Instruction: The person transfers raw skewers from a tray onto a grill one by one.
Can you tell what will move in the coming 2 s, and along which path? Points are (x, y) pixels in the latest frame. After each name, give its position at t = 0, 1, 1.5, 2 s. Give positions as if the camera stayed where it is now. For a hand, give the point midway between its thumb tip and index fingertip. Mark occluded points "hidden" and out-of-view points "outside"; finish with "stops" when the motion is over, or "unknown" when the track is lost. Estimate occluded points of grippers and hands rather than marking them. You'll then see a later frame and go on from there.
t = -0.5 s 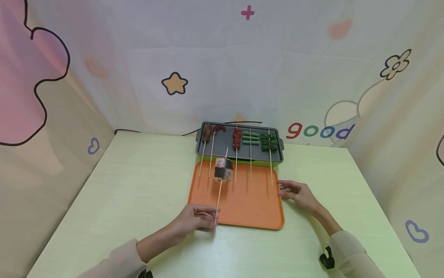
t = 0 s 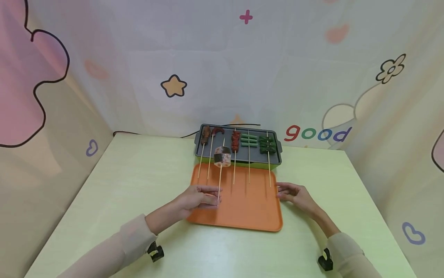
skewer with black and pink rolls: (222, 158) (222, 145) stops
left hand: (222, 191) (224, 170) stops

